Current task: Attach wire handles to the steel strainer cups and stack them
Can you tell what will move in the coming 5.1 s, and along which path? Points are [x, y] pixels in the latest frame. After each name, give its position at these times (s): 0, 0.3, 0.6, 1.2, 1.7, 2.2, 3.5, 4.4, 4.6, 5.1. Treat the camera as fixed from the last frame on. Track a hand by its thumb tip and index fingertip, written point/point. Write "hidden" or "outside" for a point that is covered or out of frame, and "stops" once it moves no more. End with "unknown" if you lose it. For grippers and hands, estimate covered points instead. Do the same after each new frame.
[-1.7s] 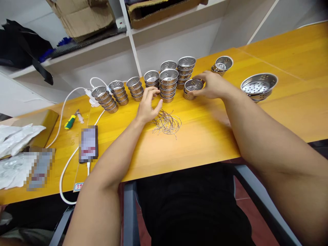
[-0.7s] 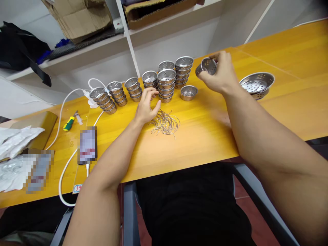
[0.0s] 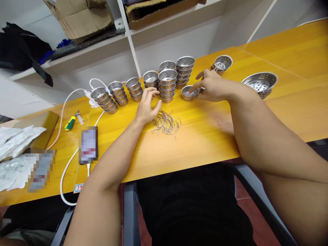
steel strainer cup: [202, 90] [208, 85] [208, 85] [208, 85] [208, 85] [208, 85] [204, 85] [188, 91] stops
steel strainer cup: [189, 93] [182, 94] [173, 95] [163, 104] [162, 103] [157, 97] [185, 98] stops
left hand: [159, 102]/[159, 93] [159, 102]/[161, 96] [168, 112]/[167, 93] [165, 114]/[164, 95] [163, 112]/[163, 95] [163, 106]/[155, 91] [162, 106]/[163, 98] stops

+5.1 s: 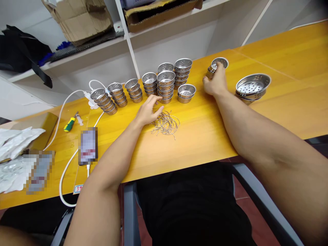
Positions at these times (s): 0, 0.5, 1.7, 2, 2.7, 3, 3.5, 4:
steel strainer cup: [220, 64] [208, 72] [159, 102] [158, 102] [156, 100] [155, 99] [144, 94] [163, 102]
steel strainer cup: [211, 72] [203, 81] stops
left hand: [162, 107]/[162, 99] [162, 107]/[163, 100] [165, 109]/[161, 92] [165, 110]/[158, 92] [165, 110]/[158, 92] [165, 109]/[156, 91] [154, 98]/[138, 86] [170, 118]/[161, 91]
right hand: [204, 77]/[216, 63] [200, 82]/[203, 80] [163, 113]/[163, 111] [162, 110]/[160, 108] [161, 107]/[161, 108] [160, 105]/[160, 106] [163, 122]/[163, 121] [160, 113]/[156, 90]

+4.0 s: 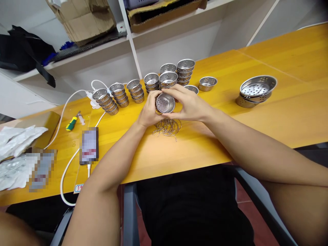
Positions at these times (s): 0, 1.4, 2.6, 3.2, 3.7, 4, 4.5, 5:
steel strainer cup: [165, 103] [188, 90] stops
steel strainer cup: [208, 83] hidden [206, 79] [220, 49] [162, 99] [159, 98] stops
left hand: [172, 119]/[163, 91] [159, 104]/[159, 92] [160, 104]/[160, 95] [161, 104]/[156, 87] [167, 109]/[161, 88] [164, 107]/[157, 88] stops
right hand: [162, 114]/[158, 91] [180, 92]/[181, 84] [197, 91]/[200, 89] [208, 58]/[213, 64] [156, 113]/[163, 109] [160, 107]/[166, 104] stops

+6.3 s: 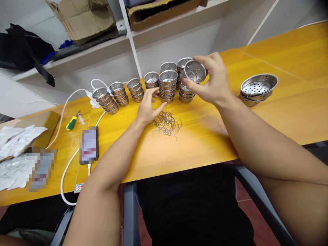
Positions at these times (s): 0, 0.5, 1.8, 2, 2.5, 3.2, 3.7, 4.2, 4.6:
steel strainer cup: [187, 95] [187, 95] [200, 81] [200, 80] hidden hidden hidden hidden hidden
steel strainer cup: [186, 100] [186, 100] [198, 87] [198, 85] hidden hidden hidden hidden hidden
steel strainer cup: [187, 90] [187, 90] [202, 76] [201, 74] hidden hidden hidden hidden hidden
steel strainer cup: [194, 72] [190, 83] [206, 69] [204, 64] stops
tall stack of steel strainer cups: [168, 86] [168, 86] [168, 86] [168, 86] [173, 86] [177, 89] [205, 81] [213, 72] [225, 59]
left hand: [164, 105]/[158, 88] [160, 103]/[159, 93] [165, 109]/[159, 90] [166, 111]/[161, 93] [168, 111]/[167, 96] [165, 109]/[166, 99] [163, 109]/[164, 102] stops
right hand: [179, 86]/[184, 64] [180, 90]/[182, 74] [204, 70]/[214, 62] [207, 67]/[211, 65] [172, 93]/[180, 69] [170, 96]/[182, 63] [198, 89]/[209, 65] unknown

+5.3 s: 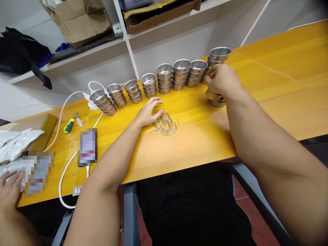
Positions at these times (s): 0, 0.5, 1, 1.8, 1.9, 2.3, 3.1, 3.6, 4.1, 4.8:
steel strainer cup: [214, 93] [212, 91] [199, 91] [202, 90] [197, 91] [170, 94] [159, 103] [158, 103] [148, 97] [167, 99]
steel strainer cup: [216, 98] [214, 98] [199, 100] [199, 97] stops
steel strainer cup: [217, 104] [214, 102] [196, 105] stops
left hand: [162, 111]/[163, 104] [162, 111]/[163, 105] [162, 111]/[163, 105] [161, 111]/[163, 105] [161, 111]/[162, 104] [168, 113]/[159, 87] [161, 113]/[160, 94] [163, 111]/[160, 95] [157, 103]/[147, 90] [166, 112]/[159, 92]
right hand: [205, 80]/[203, 79] [203, 74]/[201, 78] [189, 70]/[190, 78] [190, 89]/[195, 75] unknown

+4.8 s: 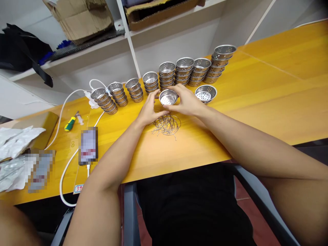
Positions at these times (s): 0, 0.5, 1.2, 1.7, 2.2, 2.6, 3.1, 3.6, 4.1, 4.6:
steel strainer cup: [206, 94] [206, 94] [205, 94] [179, 91] [167, 102] [165, 102] [162, 102] [160, 103] [151, 94] [153, 93]
left hand: [168, 112]/[161, 91] [162, 108]/[164, 103] [161, 107]/[162, 104] [167, 110]/[160, 87] [166, 111]/[167, 93] [165, 111]/[166, 92] [163, 112]/[162, 93] [164, 112]/[163, 96] [158, 100]/[147, 87] [161, 102]/[151, 88]
right hand: [162, 108]/[163, 89] [166, 102]/[170, 89] [203, 93]/[203, 88] [180, 86]/[181, 85] [163, 103]/[168, 96] [167, 102]/[167, 93] [166, 110]/[167, 108] [165, 110]/[168, 108] [166, 106]/[169, 101] [162, 110]/[165, 106]

